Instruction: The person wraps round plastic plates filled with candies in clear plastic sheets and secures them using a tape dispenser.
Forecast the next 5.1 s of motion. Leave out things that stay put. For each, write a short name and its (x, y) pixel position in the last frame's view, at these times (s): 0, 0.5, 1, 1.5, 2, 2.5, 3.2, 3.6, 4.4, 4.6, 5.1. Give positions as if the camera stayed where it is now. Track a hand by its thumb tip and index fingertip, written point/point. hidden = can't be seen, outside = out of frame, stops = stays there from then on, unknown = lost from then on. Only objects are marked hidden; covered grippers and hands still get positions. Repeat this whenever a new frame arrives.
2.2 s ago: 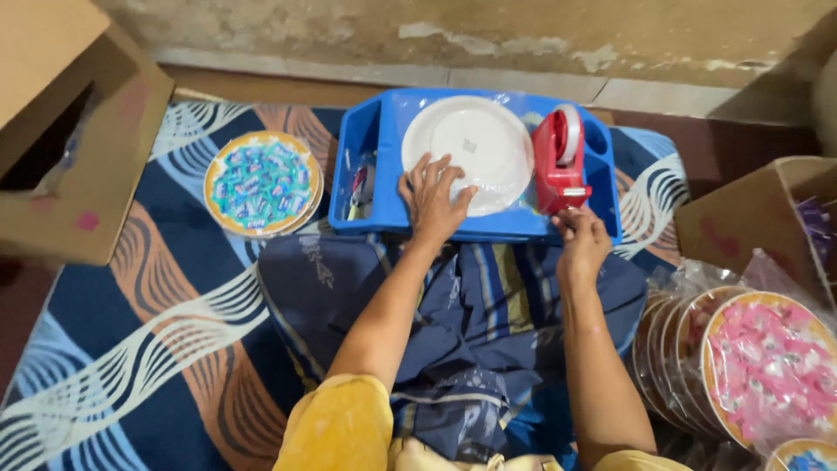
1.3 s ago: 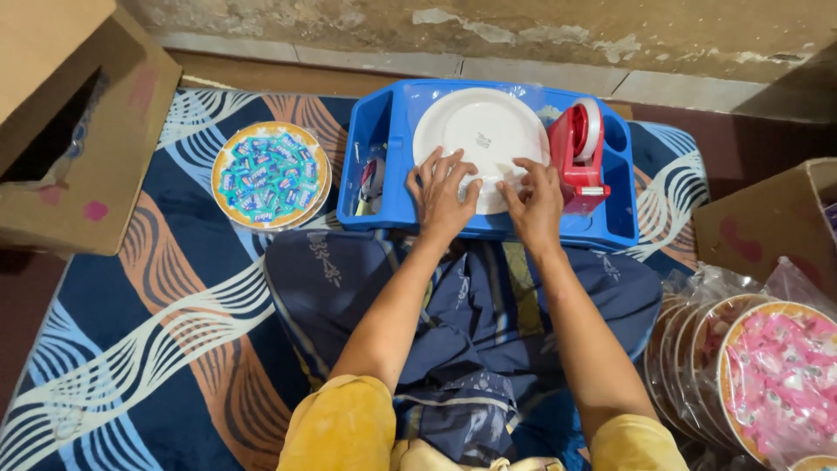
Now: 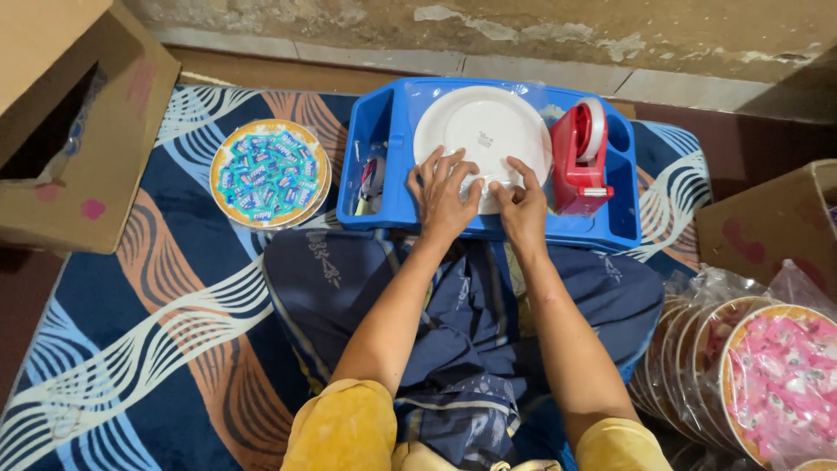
plastic-wrapped plate of blue candies with white underside: (481, 148) (484, 149) (482, 149) (475, 148) (469, 147) (468, 163) (442, 198) (456, 201) (474, 184) stops
left hand: (480, 182)/(475, 176) (482, 185)/(477, 177) (480, 183)/(475, 175) (476, 181)/(469, 174) (423, 145)/(416, 132) (417, 147)/(415, 137) (394, 235)/(372, 212) (386, 203)/(392, 174) (482, 261)/(490, 247) (484, 253)/(480, 254) (489, 243)/(482, 248)
right hand: (494, 186)/(508, 160) (505, 198)/(489, 176) (509, 202)/(490, 182) (538, 205)/(536, 182) (531, 189)/(552, 173) (526, 201)/(518, 207) (523, 250)/(518, 243) (543, 260)/(551, 233) (518, 249)/(506, 238) (515, 251)/(500, 241) (500, 239)/(503, 240)

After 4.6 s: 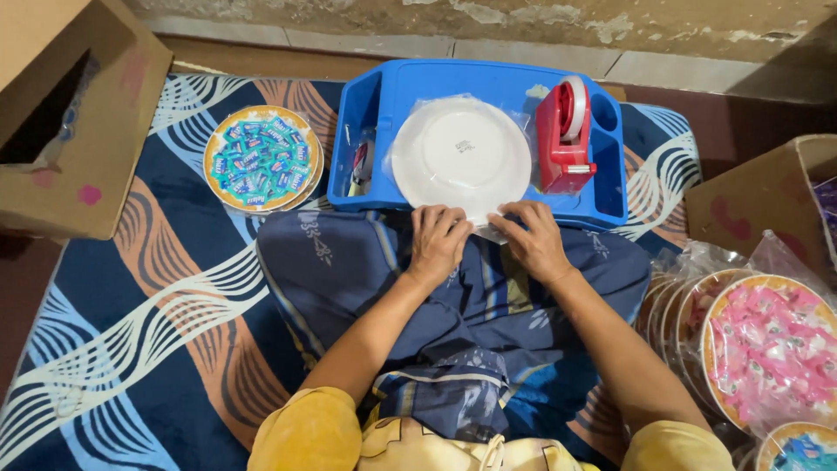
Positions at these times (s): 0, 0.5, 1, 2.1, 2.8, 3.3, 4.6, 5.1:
left hand: (472, 227)/(469, 228) (476, 216)/(470, 222) (472, 202)/(465, 182) (471, 196)/(464, 181) (472, 196)/(465, 182) (469, 197)/(462, 183) (466, 195)/(464, 183) (462, 195)/(461, 181)
right hand: (503, 224)/(489, 215) (489, 213)/(491, 215) (480, 199)/(491, 203) (588, 160)/(591, 158) (595, 169)/(594, 173) (576, 191)/(581, 191) (477, 193)/(494, 170) (491, 198)/(479, 188)

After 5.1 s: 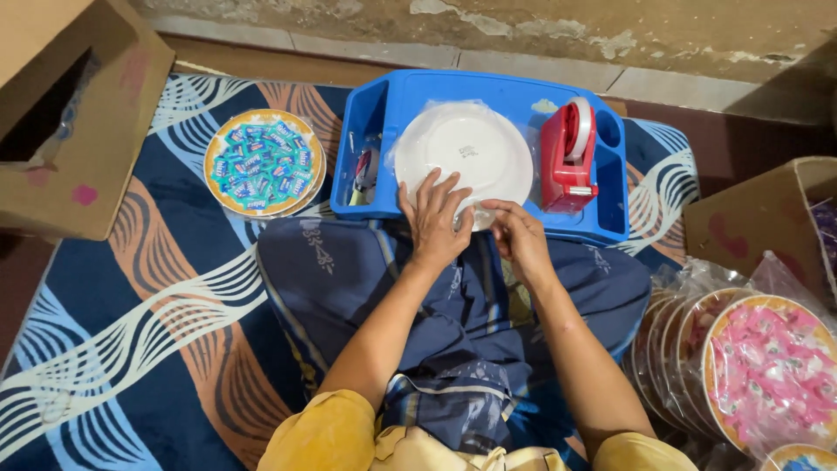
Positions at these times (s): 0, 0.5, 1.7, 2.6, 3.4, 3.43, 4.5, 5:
plastic-wrapped plate of blue candies with white underside: (463, 165) (465, 165) (464, 166) (464, 167) (473, 205) (473, 207) (471, 182) (470, 153)
left hand: (471, 208)/(471, 193) (473, 207)/(472, 192) (472, 209)/(468, 192) (472, 194)/(451, 172) (449, 218)/(447, 196) (449, 218)/(447, 196) (452, 185)/(459, 166) (448, 196)/(467, 181)
right hand: (500, 212)/(487, 201) (484, 206)/(482, 198) (497, 215)/(479, 186) (521, 231)/(521, 202) (562, 239)/(564, 238) (559, 238)/(562, 238) (522, 235)/(526, 232) (506, 237)/(509, 208)

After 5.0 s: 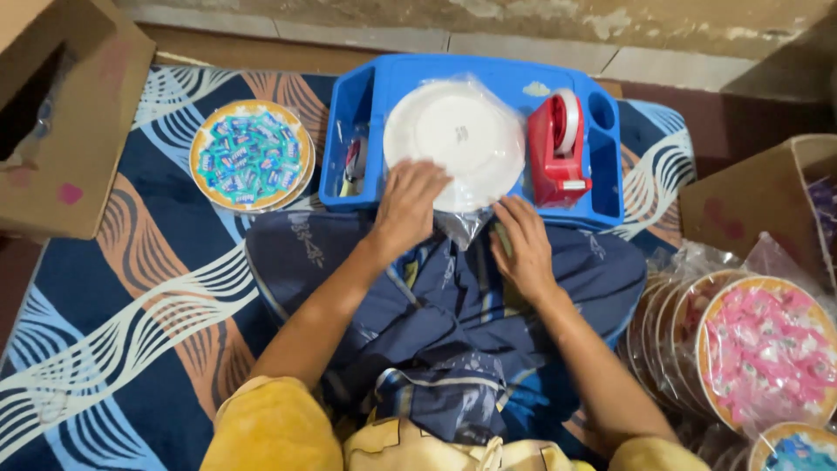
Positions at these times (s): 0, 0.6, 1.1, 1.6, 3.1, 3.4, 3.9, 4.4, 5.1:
left hand: (434, 192)/(452, 176) (455, 217)/(451, 218) (465, 211)/(453, 193) (459, 197)/(447, 196) (462, 187)/(450, 179) stops
right hand: (493, 231)/(494, 202) (471, 219)/(469, 215) (466, 200)/(474, 211) (465, 197)/(475, 205) (572, 186)/(579, 183) (585, 178)/(585, 185) (581, 204)/(581, 199) (575, 203)/(578, 200) (472, 187)/(492, 172)

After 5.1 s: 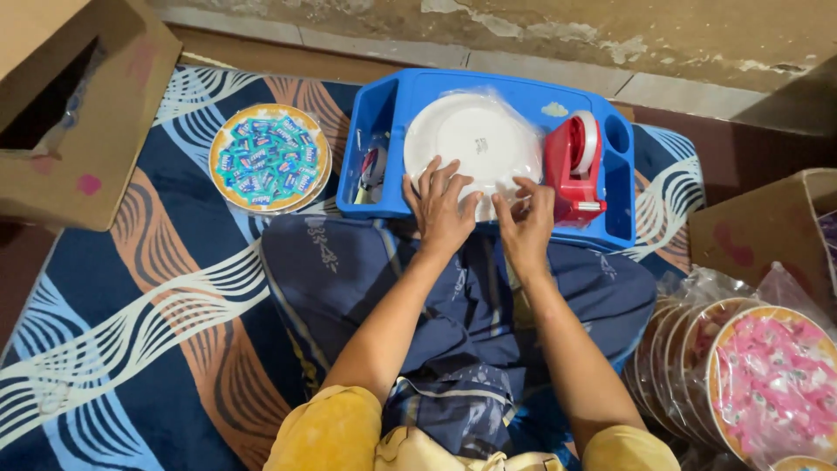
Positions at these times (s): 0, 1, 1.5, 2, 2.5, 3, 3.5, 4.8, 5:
plastic-wrapped plate of blue candies with white underside: (472, 156) (473, 158) (475, 155) (470, 156) (468, 155) (465, 155) (474, 174) (441, 198) (426, 189)
right hand: (494, 194)/(514, 180) (495, 191)/(497, 178) (488, 190)/(493, 174) (500, 195)/(488, 179) (506, 197)/(488, 174) (505, 206)/(483, 183) (531, 242)/(535, 230) (515, 197)/(503, 191) (505, 183)/(486, 183)

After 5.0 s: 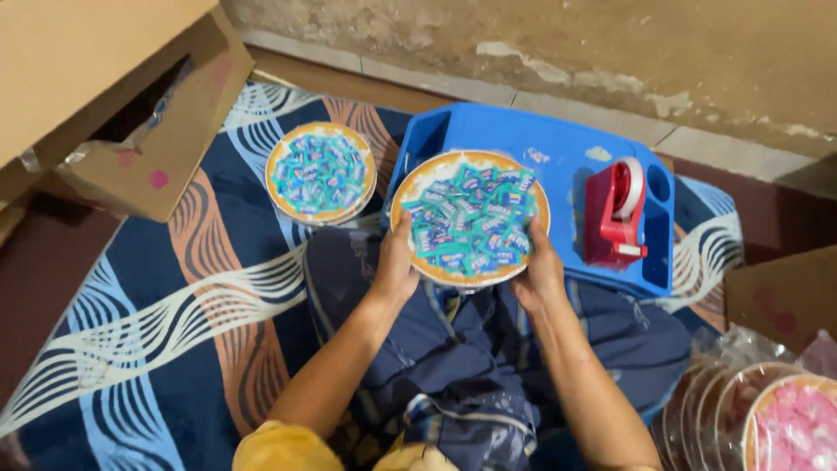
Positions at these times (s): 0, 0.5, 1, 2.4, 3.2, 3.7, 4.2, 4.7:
plastic-wrapped plate of blue candies with white underside: (469, 218) (355, 154) (314, 156) (344, 183) stops
plate of blue candies in loose clear plastic: outside outside outside outside outside outside outside (559, 284)
left hand: (405, 210)/(413, 208) (290, 161)/(292, 162) (269, 163)/(265, 166) (566, 275)/(568, 250) outside outside (790, 459)/(783, 433) (524, 281)/(518, 259)
right hand: (542, 221)/(523, 219) (410, 136)/(411, 132) (347, 123)/(360, 132) (708, 338)/(701, 319) outside outside outside (640, 312)/(608, 304)

